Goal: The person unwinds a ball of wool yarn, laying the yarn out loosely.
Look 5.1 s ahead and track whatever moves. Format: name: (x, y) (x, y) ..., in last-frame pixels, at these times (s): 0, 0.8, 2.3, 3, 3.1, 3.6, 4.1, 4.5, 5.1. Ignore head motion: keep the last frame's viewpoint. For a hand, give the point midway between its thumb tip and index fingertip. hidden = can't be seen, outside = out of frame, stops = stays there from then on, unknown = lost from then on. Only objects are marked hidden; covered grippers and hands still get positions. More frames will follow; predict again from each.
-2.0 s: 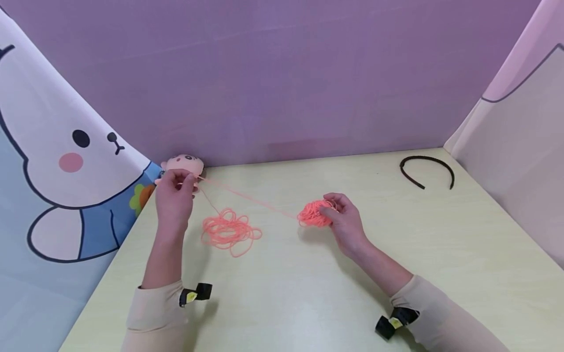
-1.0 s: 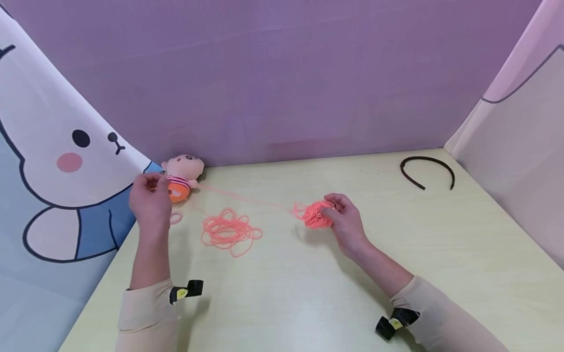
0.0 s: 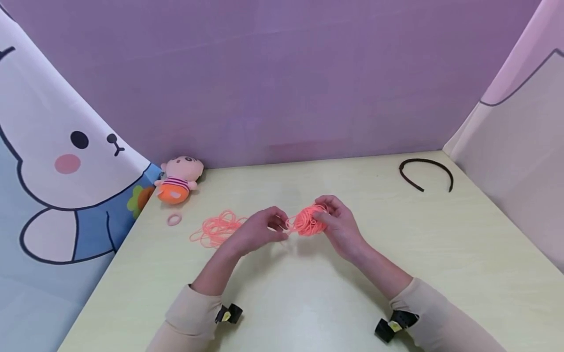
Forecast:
coral pink yarn ball: (309, 221) (311, 221) (318, 215) (319, 214) (317, 215) (313, 216) (312, 220) stops
left hand: (287, 230) (265, 212) (204, 185) (177, 187) (184, 187) (253, 205) (285, 220) (292, 231) (278, 216)
right hand: (312, 209) (313, 209) (322, 203) (322, 203) (322, 203) (317, 204) (315, 207) stops

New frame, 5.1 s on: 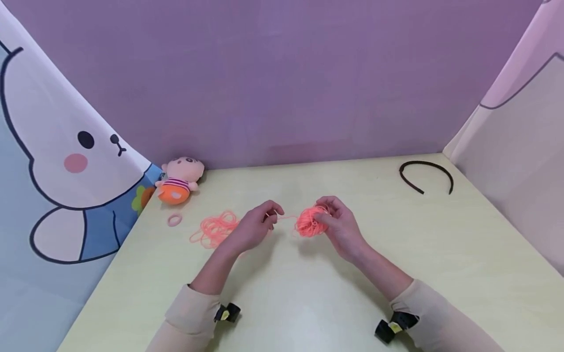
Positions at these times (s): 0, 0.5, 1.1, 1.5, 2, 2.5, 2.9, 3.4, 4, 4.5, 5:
left hand: (278, 217) (258, 201) (222, 189) (208, 189) (257, 204) (296, 221) (292, 223) (280, 213) (261, 201) (246, 194) (224, 184)

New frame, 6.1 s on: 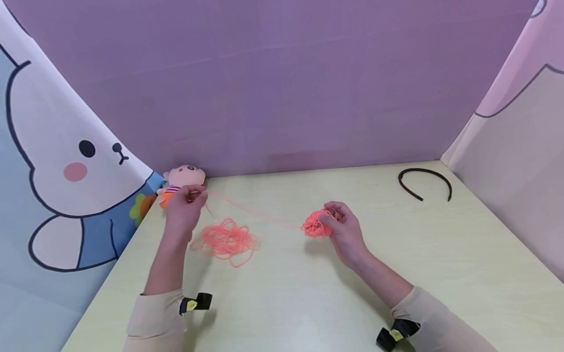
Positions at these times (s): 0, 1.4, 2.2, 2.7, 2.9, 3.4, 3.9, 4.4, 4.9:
left hand: (203, 190) (305, 237) (304, 240) (305, 241) (299, 236) (275, 219) (254, 205) (239, 198) (217, 192)

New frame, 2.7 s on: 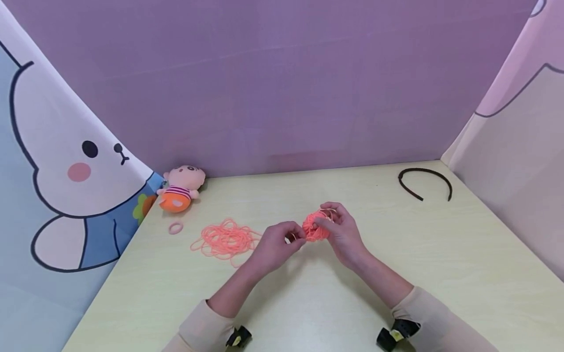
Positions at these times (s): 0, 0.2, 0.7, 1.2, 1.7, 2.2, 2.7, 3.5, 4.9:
left hand: (304, 241) (299, 236) (275, 219) (254, 205) (239, 198) (217, 192) (191, 190) (279, 219) (271, 214)

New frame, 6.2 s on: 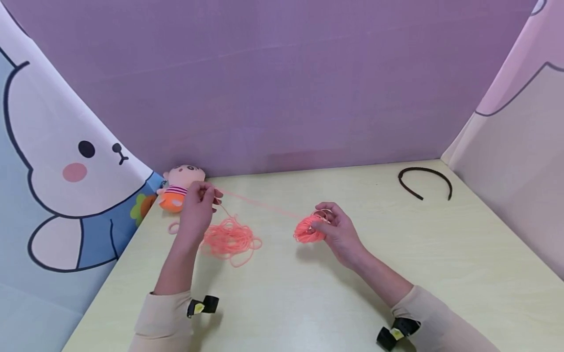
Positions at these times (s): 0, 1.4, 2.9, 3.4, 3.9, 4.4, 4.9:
left hand: (210, 188) (187, 188) (293, 245) (275, 228) (259, 210) (248, 203) (224, 195)

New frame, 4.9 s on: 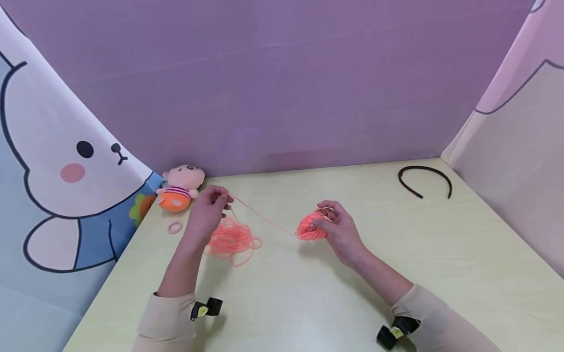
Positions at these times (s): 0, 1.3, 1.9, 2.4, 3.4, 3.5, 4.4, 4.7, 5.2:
left hand: (224, 195) (168, 190) (195, 193) (267, 216) (293, 237) (289, 233) (258, 208) (251, 204) (236, 198)

